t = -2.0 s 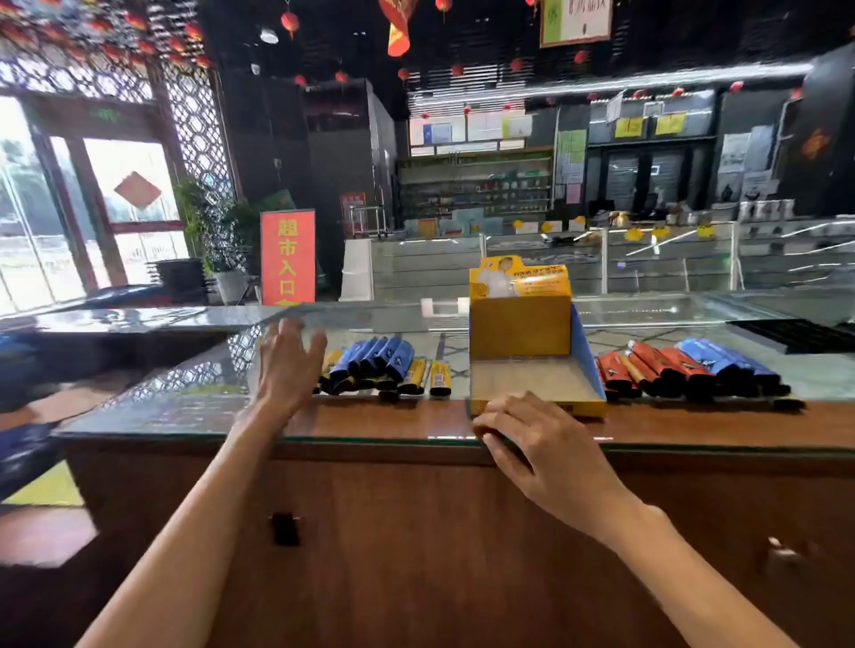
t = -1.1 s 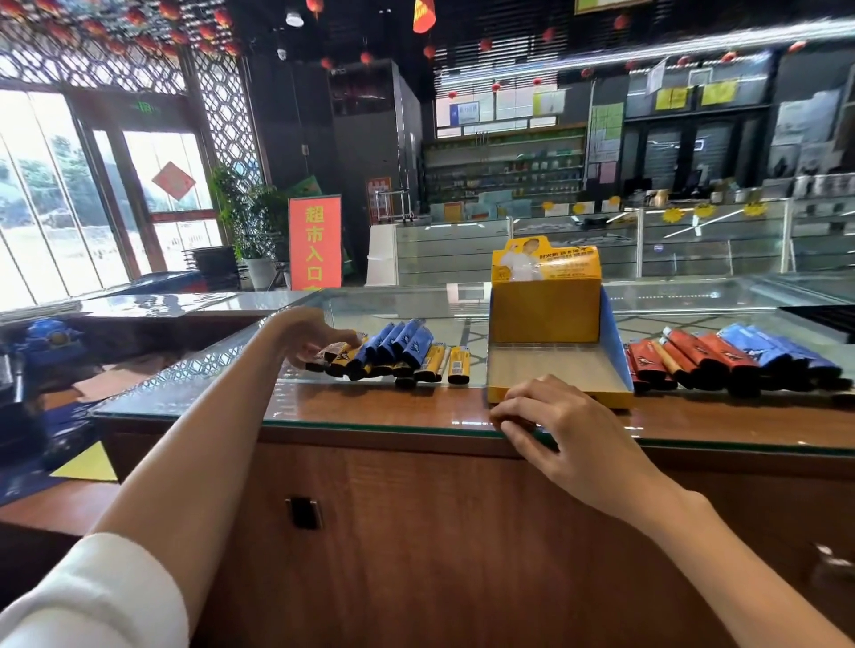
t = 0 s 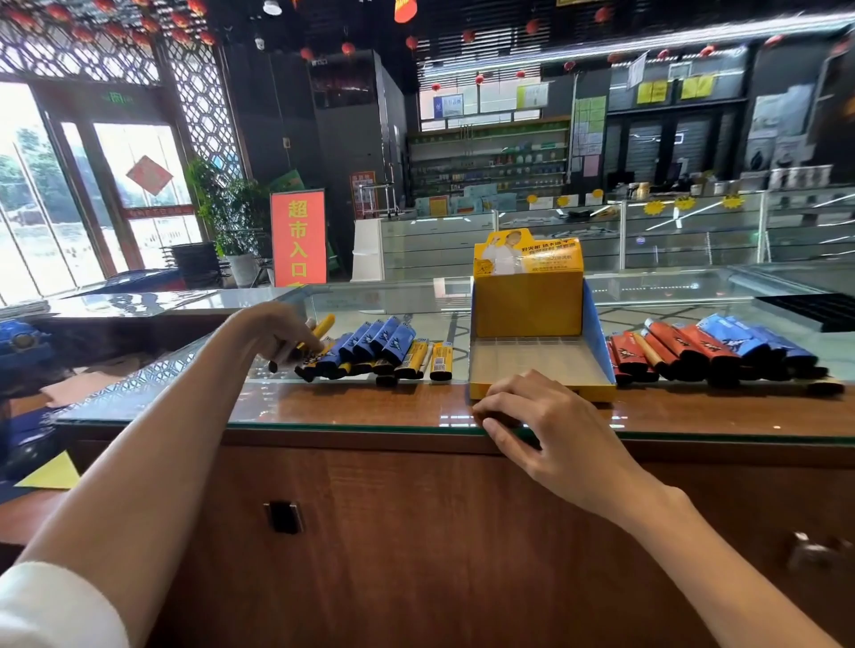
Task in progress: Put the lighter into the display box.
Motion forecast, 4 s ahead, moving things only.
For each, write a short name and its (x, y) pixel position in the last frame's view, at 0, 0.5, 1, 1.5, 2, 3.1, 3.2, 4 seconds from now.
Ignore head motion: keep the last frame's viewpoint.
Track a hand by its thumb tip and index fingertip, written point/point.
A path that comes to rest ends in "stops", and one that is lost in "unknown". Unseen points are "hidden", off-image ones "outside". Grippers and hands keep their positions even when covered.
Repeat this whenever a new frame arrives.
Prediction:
grey lighter: hidden (445, 253) (478, 268) (492, 277) (483, 310) stops
yellow lighter: (315, 335) (424, 220) (461, 232) (443, 250) (445, 256) (480, 264) (484, 259) (503, 306)
grey lighter: hidden (409, 257) (447, 269) (430, 278) (426, 286) (446, 297) (441, 294) (442, 285)
left hand: (317, 355)/(308, 352) (434, 246)/(441, 261) (476, 257)/(487, 265) (453, 256)/(463, 266) (450, 263)/(458, 268) (474, 272)/(494, 289) (469, 265)/(492, 281) (454, 266)/(475, 272)
right hand: (482, 424)/(472, 406) (499, 401)/(486, 383) (477, 254)/(483, 260) (486, 269)/(499, 271) (483, 302)/(485, 295) (496, 251)/(482, 246) (505, 248)/(496, 247) (501, 301)/(507, 289)

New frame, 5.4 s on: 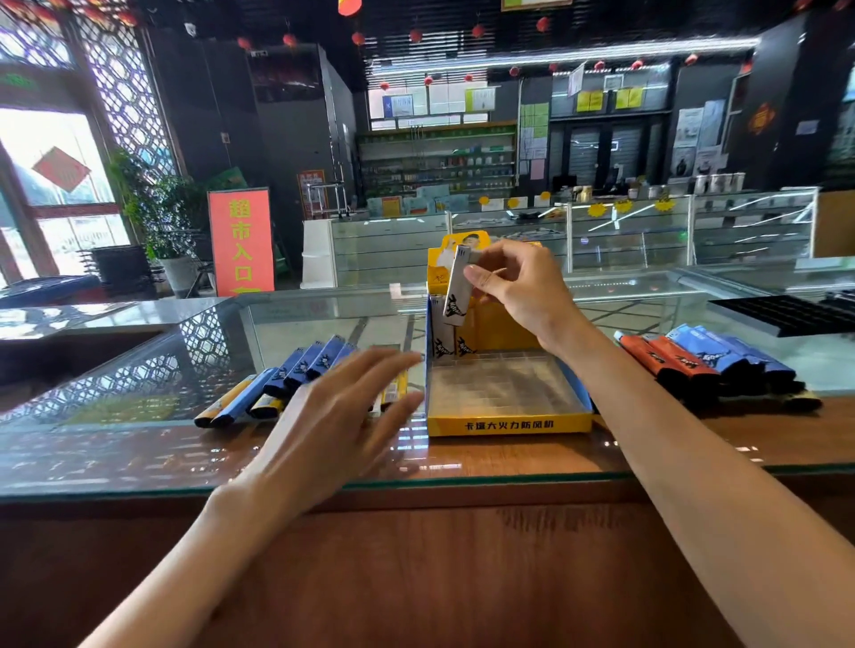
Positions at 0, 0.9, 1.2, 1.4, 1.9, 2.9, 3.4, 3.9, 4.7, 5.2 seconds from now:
grey lighter: (460, 285) (440, 333) stops
blue lighter: hidden hidden hidden hidden hidden (349, 335) (400, 289) (422, 303) (488, 313) (489, 323)
blue lighter: hidden hidden hidden hidden hidden hidden hidden (405, 277) (413, 293) (423, 293)
left hand: (423, 392)/(419, 357) (416, 459)/(412, 439) (416, 461)/(412, 439) (416, 466)/(410, 445) (333, 328)/(278, 373) (357, 354)/(333, 349) (419, 289)/(413, 293) (441, 298)/(449, 295) (424, 291)/(430, 302) (423, 294)/(436, 293)
right hand: (466, 269)/(469, 264) (443, 319)/(446, 307) (442, 319)/(450, 308) (445, 324)/(453, 317) (424, 419)/(414, 394) (417, 468)/(407, 459) (454, 287)/(447, 294) (415, 276)/(421, 288) (484, 297)/(492, 294) (489, 314)/(505, 317)

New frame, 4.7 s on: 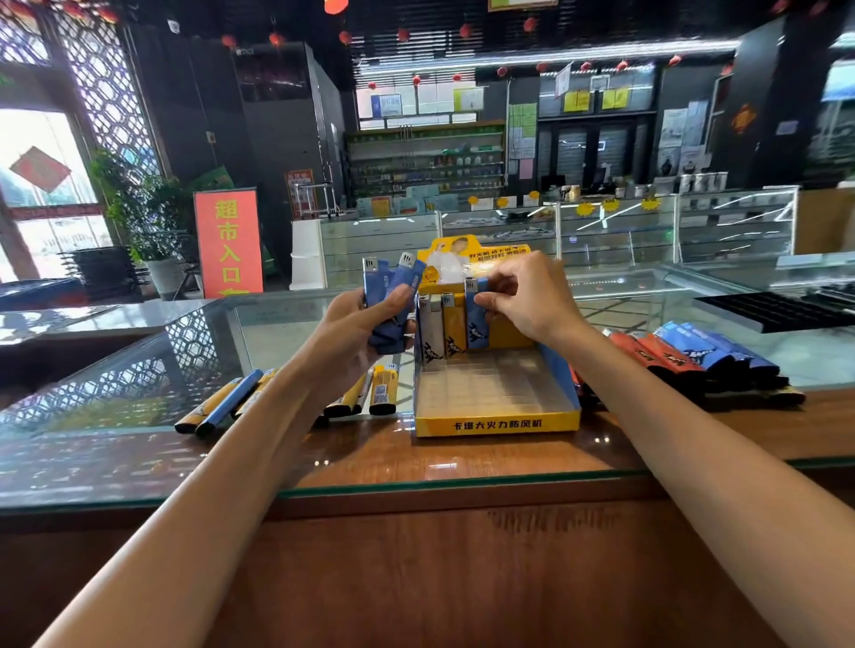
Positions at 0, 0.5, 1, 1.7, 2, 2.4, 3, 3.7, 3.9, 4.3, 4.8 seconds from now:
blue lighter: (477, 313) (478, 322) (476, 334) hidden hidden hidden hidden hidden hidden hidden hidden
blue lighter: (399, 293) (410, 292) (418, 299) (477, 322) (478, 326) (479, 327) (477, 332) hidden hidden hidden hidden
blue lighter: (386, 307) (392, 305) (403, 301) (398, 313) (402, 308) (410, 309) (430, 297) (480, 326) stops
blue lighter: (373, 297) (378, 295) (391, 295) (380, 310) (381, 307) (385, 307) (391, 305) (397, 306) (402, 304) (410, 305) (466, 286)
left hand: (411, 291)/(418, 302) (410, 294)/(423, 292) (417, 286)/(440, 305) (400, 294)/(418, 300) (402, 291)/(420, 289) (406, 289)/(423, 286) (406, 285)/(429, 297) (403, 291)/(419, 283) (407, 294)/(421, 282) (419, 302)/(429, 289) (426, 316)/(433, 302)
right hand: (472, 296)/(481, 293) (478, 313)/(493, 316) (426, 284)/(421, 285) (470, 307)/(481, 297) (473, 318)/(497, 324) (472, 302)/(492, 305) (449, 279)/(447, 270) (480, 307)/(485, 294) (478, 315)/(482, 299) (465, 280)/(471, 280) (489, 270)/(480, 261)

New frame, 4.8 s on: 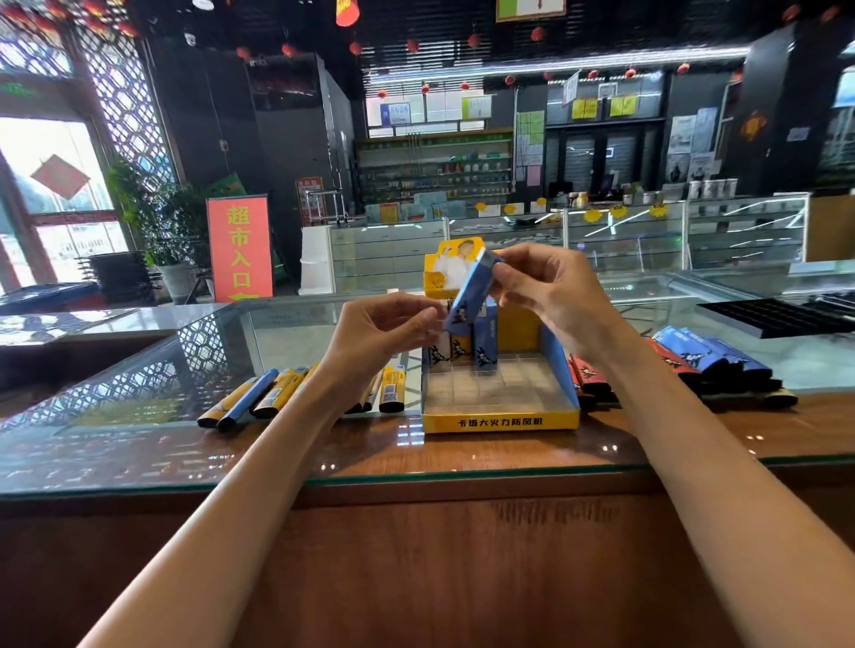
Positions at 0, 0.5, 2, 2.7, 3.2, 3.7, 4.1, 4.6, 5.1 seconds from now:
blue lighter: (472, 291) (490, 336) (486, 344) stops
yellow lighter: hidden hidden (352, 342) (414, 319) (460, 279) (460, 318) (461, 333) stops
yellow lighter: hidden hidden (342, 340) (402, 313) (394, 316) (394, 313) (401, 321) (414, 317) (421, 315)
yellow lighter: hidden hidden (333, 338) (395, 314) (383, 314) (383, 312) (390, 317) (400, 316) (408, 311)
left hand: (434, 319)/(440, 306) (336, 333)/(317, 364) (363, 347)/(349, 356) (430, 320)/(432, 319) (398, 296)/(415, 308) (402, 293)/(417, 302) (410, 299)/(423, 308) (425, 311)/(436, 306) (429, 295)/(441, 305)
right hand: (493, 276)/(485, 268) (497, 314)/(497, 301) (504, 294)/(506, 295) (415, 302)/(426, 299) (469, 259)/(471, 250) (451, 298)/(459, 288) (455, 305)/(453, 296) (423, 272)/(430, 281) (415, 283)/(432, 284)

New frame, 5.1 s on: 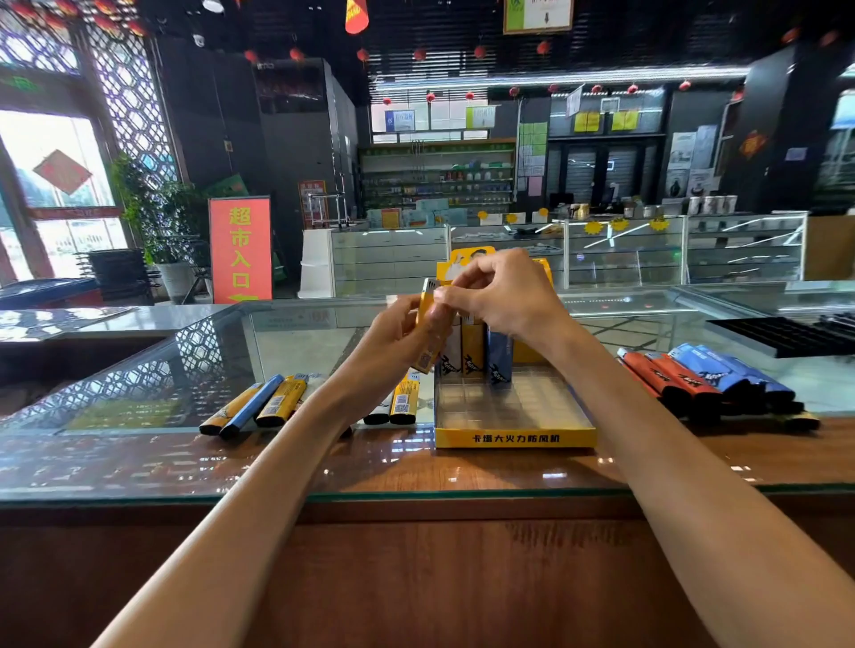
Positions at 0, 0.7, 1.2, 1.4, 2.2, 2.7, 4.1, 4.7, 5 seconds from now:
yellow lighter: (437, 326) (475, 343) (475, 349) (475, 350) hidden hidden hidden hidden hidden
yellow lighter: (422, 321) (408, 323) (422, 322) (433, 325) (475, 348) (479, 351) (479, 360) stops
yellow lighter: (403, 399) (403, 399) (403, 399) (403, 399) (403, 399) (403, 399) (382, 365) (450, 318) (454, 317)
pair of grey lighters: hidden hidden hidden hidden hidden hidden (355, 384) (404, 344) (402, 345)
left hand: (446, 306)/(455, 316) (406, 309)/(424, 306) (421, 310)/(437, 304) (435, 314)/(449, 303) (360, 366)/(340, 393) (389, 374)/(349, 393) (388, 380)/(363, 370) (444, 332)/(449, 335) (445, 329)/(453, 339)
right hand: (429, 292)/(447, 293) (473, 314)/(462, 298) (468, 311)/(465, 304) (443, 286)/(445, 284) (467, 321)/(467, 301) (471, 327)/(471, 311) (457, 308)/(450, 290) (445, 302)/(449, 303) (457, 299)/(449, 271)

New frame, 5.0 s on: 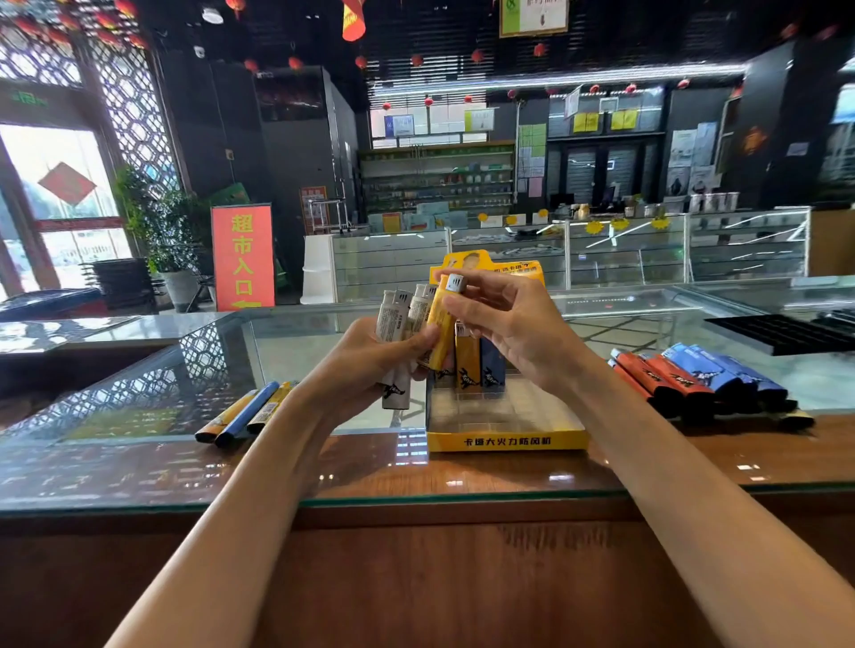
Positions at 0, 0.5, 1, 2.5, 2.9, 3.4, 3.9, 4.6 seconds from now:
yellow lighter: (442, 321) (470, 326) (467, 355) (466, 367) stops
grey lighter: (415, 322) (397, 328) (399, 325) (434, 330) (445, 321) (441, 351) stops
pair of grey lighters: (393, 349) (375, 347) (373, 347) (386, 350) (346, 357) (379, 375) (375, 374) (381, 357)
left hand: (435, 332)/(444, 342) (409, 324)/(419, 331) (408, 320)/(420, 321) (422, 317)/(454, 328) (378, 312)/(387, 332) (408, 359)/(417, 356) (402, 358)/(406, 367) (406, 346)/(423, 343)
right hand: (445, 303)/(438, 275) (473, 306)/(483, 297) (460, 340)/(470, 336) (453, 307)/(436, 291) (444, 292)/(449, 284) (431, 317)/(434, 303) (433, 318)/(437, 300) (422, 299)/(420, 300)

